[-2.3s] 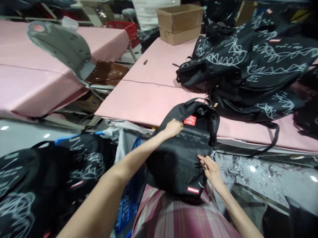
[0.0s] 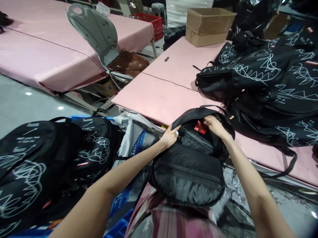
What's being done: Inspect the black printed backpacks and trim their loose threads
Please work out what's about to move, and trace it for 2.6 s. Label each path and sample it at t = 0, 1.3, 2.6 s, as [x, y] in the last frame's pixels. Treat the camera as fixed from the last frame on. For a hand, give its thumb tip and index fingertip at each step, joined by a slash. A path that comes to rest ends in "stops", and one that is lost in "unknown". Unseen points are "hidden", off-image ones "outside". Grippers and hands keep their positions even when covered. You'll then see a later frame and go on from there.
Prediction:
black backpack with white print: [191, 159] [208, 180] [188, 170]
right hand: [205, 123]/[199, 120] [253, 170]/[245, 155] [214, 179]/[206, 172]

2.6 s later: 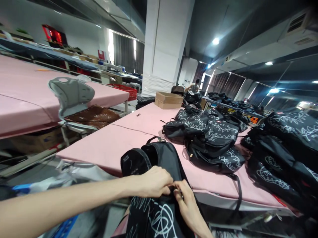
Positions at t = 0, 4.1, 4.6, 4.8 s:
black backpack with white print: [155, 193] [148, 228] [157, 208] [156, 207]
small metal thread snips: hidden [168, 215] [170, 231] outside
left hand: [168, 190]/[166, 190] [161, 200]/[172, 177] [155, 208]/[148, 234] [155, 213]/outside
right hand: [175, 193]/[170, 190] [157, 221]/[165, 226] [165, 225]/[166, 232] [159, 235]/outside

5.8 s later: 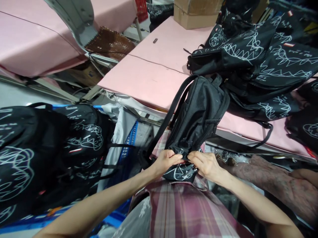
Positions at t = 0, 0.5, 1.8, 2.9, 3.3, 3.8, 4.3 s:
black backpack with white print: [195, 129] [198, 129] [187, 136] [187, 136] [187, 131] [186, 127] [188, 131]
small metal thread snips: [187, 151] [185, 147] hidden [202, 148] [205, 157] [202, 160] [198, 163]
left hand: [184, 156]/[172, 161] [189, 157]/[189, 160] [162, 115]/[162, 113] [193, 123]/[209, 115] [186, 158]/[186, 147] [178, 156]/[182, 161] [171, 118]/[170, 110]
right hand: [193, 161]/[188, 159] [184, 147]/[185, 151] [211, 158]/[199, 152] [199, 146]/[197, 150] [202, 153]/[196, 150] [196, 162]/[193, 166] [194, 154]/[193, 154]

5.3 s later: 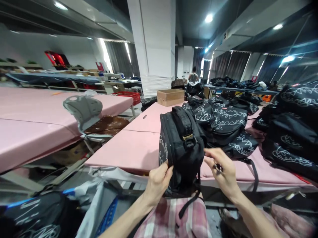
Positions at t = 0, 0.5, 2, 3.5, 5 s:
black backpack with white print: [181, 151] [176, 152] [179, 156] [176, 159] [177, 159]
small metal thread snips: [218, 167] [201, 142] hidden [200, 142] [201, 144]
left hand: [170, 167]/[170, 175] [168, 165]/[168, 158] [180, 136]/[181, 142] [162, 140]/[162, 134] [167, 146]/[167, 150]
right hand: [204, 160]/[201, 153] [193, 141]/[192, 137] [192, 138]/[192, 138] [193, 141]/[195, 140] [196, 143]/[194, 143]

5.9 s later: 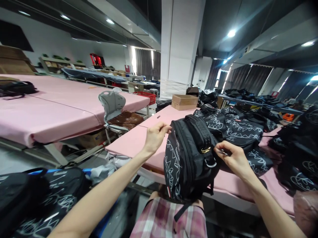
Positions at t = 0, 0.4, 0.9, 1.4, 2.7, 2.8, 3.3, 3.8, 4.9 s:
black backpack with white print: [191, 160] [187, 158] [181, 154] [174, 152] [172, 148] [173, 149] [185, 143] [192, 144] [192, 143]
small metal thread snips: [224, 153] [226, 147] [209, 126] [189, 126] [185, 129] [187, 132] [212, 130] [213, 131] hidden
left hand: [170, 127]/[170, 131] [180, 132]/[177, 135] [179, 127]/[180, 131] [181, 126]/[181, 131] [172, 120]/[175, 121] [179, 123]/[182, 120] [190, 130]/[192, 126] [197, 131]/[197, 129] [195, 132]/[199, 131]
right hand: [216, 150]/[216, 151] [218, 146]/[219, 148] [205, 128]/[206, 123] [192, 125]/[193, 124] [186, 129]/[187, 127] [183, 135]/[187, 129] [207, 128]/[206, 130] [208, 130]/[209, 127] [207, 125]/[206, 129]

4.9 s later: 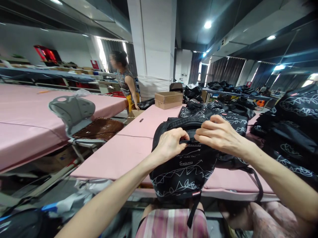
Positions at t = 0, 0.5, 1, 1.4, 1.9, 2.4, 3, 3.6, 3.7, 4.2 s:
black backpack with white print: [183, 162] [183, 162] [185, 163] [185, 164] [184, 165] [189, 169] [184, 171] [176, 178] [175, 178] [182, 186]
small metal thread snips: hidden [202, 139] [199, 139] [198, 141] [194, 154] [217, 129] [211, 147] [191, 171] [192, 165] [200, 137]
left hand: [185, 144]/[189, 142] [184, 144]/[187, 141] [185, 144]/[188, 142] [184, 146]/[188, 143] [185, 146]/[187, 142] [197, 122]/[198, 120] [193, 117]/[199, 115] [179, 118]/[186, 116] [177, 118]/[183, 116] [187, 146]/[190, 146]
right hand: [199, 137]/[198, 141] [205, 139]/[203, 136] [201, 139]/[199, 136] [202, 140]/[201, 139] [198, 141]/[196, 144] [212, 131]/[210, 126] [199, 148]/[199, 143] [189, 163]/[188, 155] [191, 161]/[189, 152] [208, 134]/[202, 132]

